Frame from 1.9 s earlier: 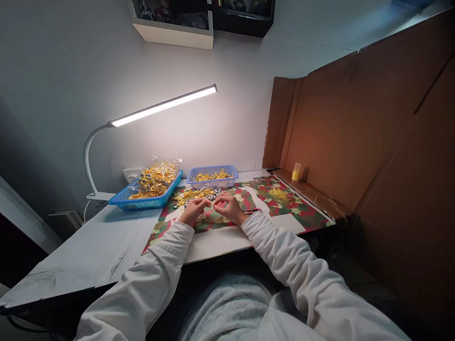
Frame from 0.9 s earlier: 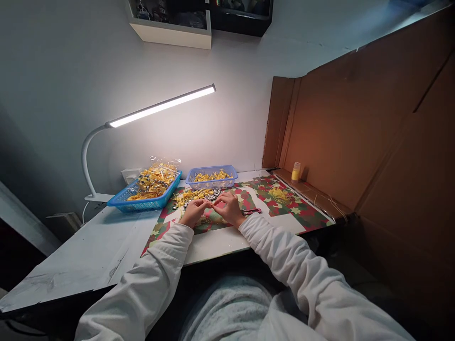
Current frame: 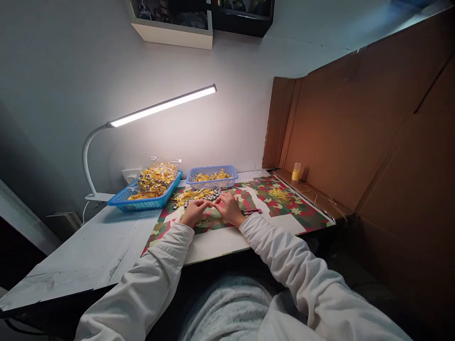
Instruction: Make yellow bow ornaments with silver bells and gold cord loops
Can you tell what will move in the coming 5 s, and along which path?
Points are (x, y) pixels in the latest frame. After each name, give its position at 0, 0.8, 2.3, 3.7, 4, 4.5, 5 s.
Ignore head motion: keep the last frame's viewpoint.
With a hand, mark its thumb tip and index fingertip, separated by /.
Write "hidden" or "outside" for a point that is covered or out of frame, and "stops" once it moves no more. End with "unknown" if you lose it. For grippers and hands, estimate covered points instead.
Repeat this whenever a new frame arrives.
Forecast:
small red thread snips: (250, 211) (250, 211) (250, 211) (250, 211) (250, 211) (242, 208) (222, 204)
right hand: (211, 204)/(215, 207) (211, 210)/(218, 212) (211, 201)/(210, 201) (219, 201)/(218, 205) (220, 201)/(221, 201) (235, 207)/(236, 208) (217, 205)/(223, 208)

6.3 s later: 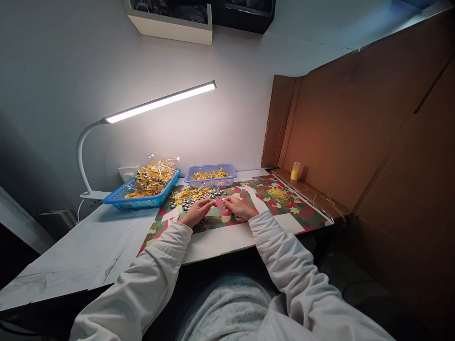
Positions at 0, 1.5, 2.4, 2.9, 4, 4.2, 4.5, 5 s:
thin gold cord: (215, 202) hidden (232, 193) (240, 209) (231, 233) stops
small red thread snips: (222, 203) hidden hidden (247, 203) stops
yellow ribbon bow: hidden hidden hidden hidden hidden hidden (198, 188) (217, 189)
left hand: (214, 200)/(214, 206) (190, 186)/(194, 192) (249, 203)/(246, 212) (257, 254)/(257, 263) (199, 196)/(196, 194) (199, 195)/(196, 193) (200, 187)/(199, 187) (215, 188)/(216, 188)
right hand: (220, 202)/(221, 204) (241, 184)/(244, 181) (217, 183)/(211, 186) (231, 175)/(235, 182) (219, 183)/(215, 185) (220, 188)/(217, 189) stops

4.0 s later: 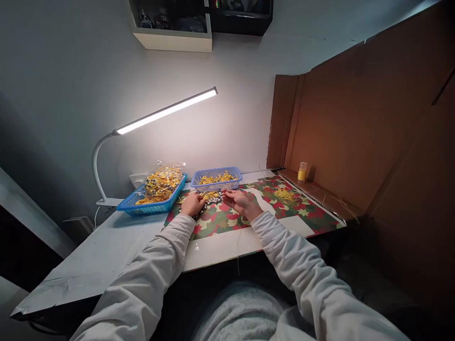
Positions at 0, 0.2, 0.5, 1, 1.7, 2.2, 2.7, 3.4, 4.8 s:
yellow ribbon bow: hidden hidden (204, 192) (223, 192) stops
left hand: (206, 200)/(203, 198) (206, 198)/(203, 196) (206, 191)/(205, 191) (221, 191)/(222, 191) (220, 194)/(221, 194) (221, 195)/(221, 196) (217, 193)/(219, 193) stops
right hand: (225, 187)/(221, 189) (226, 191)/(223, 192) (226, 191)/(225, 192) (228, 188)/(225, 189) (226, 191)/(227, 194) (223, 194)/(225, 196) (228, 192)/(227, 195) (225, 199)/(224, 202) (224, 199)/(222, 202)

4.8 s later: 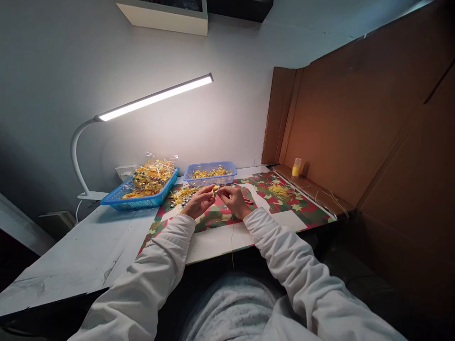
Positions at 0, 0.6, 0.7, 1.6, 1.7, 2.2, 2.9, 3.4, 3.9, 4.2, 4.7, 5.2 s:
thin gold cord: (232, 231) (232, 232) (232, 232) (232, 232) (232, 232) (233, 232) (241, 174) (233, 181) (218, 196) stops
yellow ribbon bow: (215, 189) (217, 191) (217, 191) (219, 192) (219, 192) (219, 195) (217, 202) stops
left hand: (211, 189)/(214, 185) (214, 191)/(215, 187) (214, 192)/(215, 187) (218, 193)/(218, 188) (217, 192)/(217, 188) (219, 194)/(220, 194) (220, 201)/(220, 200) (210, 199)/(208, 195) (213, 198)/(209, 197) (212, 193)/(209, 193) (212, 189)/(212, 189) (211, 188)/(211, 189)
right hand: (218, 194)/(216, 196) (216, 194)/(216, 199) (216, 194)/(216, 198) (217, 193)/(216, 195) (222, 190)/(219, 189) (214, 193)/(219, 196) (262, 126)/(264, 131) (240, 145)/(243, 147) (215, 190)/(215, 189) (213, 195)/(214, 194) stops

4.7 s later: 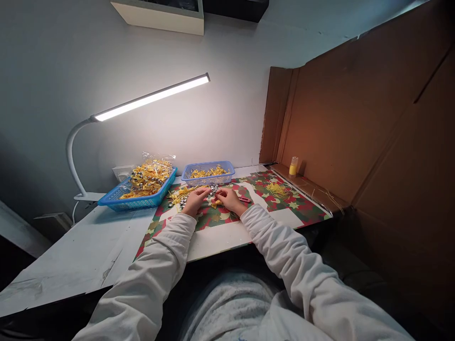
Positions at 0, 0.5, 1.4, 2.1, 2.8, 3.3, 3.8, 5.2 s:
yellow ribbon bow: hidden hidden hidden (207, 195) (215, 196) stops
right hand: (212, 194)/(212, 193) (213, 192)/(213, 193) (213, 192)/(214, 194) (214, 189)/(215, 191) (216, 190)/(216, 188) stops

